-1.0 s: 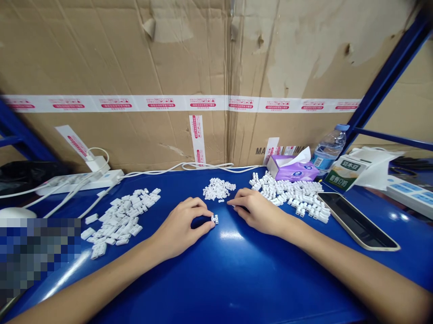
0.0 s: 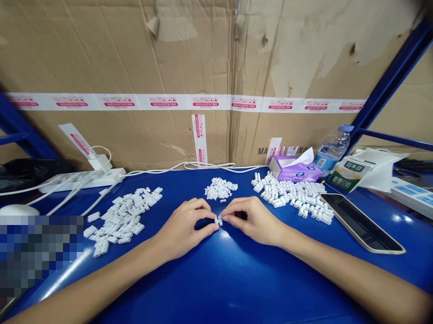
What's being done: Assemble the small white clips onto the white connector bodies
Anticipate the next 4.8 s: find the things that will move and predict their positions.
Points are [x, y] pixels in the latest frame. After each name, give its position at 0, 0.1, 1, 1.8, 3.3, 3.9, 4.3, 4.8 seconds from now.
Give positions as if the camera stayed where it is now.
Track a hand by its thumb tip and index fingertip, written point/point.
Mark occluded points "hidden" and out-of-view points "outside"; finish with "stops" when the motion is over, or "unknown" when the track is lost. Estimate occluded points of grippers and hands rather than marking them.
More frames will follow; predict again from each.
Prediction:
white connector body: [218, 221] [218, 222] [219, 222] [219, 222] [220, 218] [224, 214] stops
left hand: [218, 225]/[220, 222] [217, 224]/[220, 222] [219, 225]/[221, 224] [218, 225]/[221, 224] [218, 225]/[220, 221] [212, 215]/[217, 207] [206, 216]/[217, 210] [207, 210]/[214, 213]
right hand: [224, 218]/[218, 221] [224, 218]/[218, 221] [222, 217]/[217, 222] [224, 219]/[218, 224] [227, 221]/[222, 222] [228, 221]/[224, 201] [228, 224]/[230, 196] [227, 225]/[230, 196]

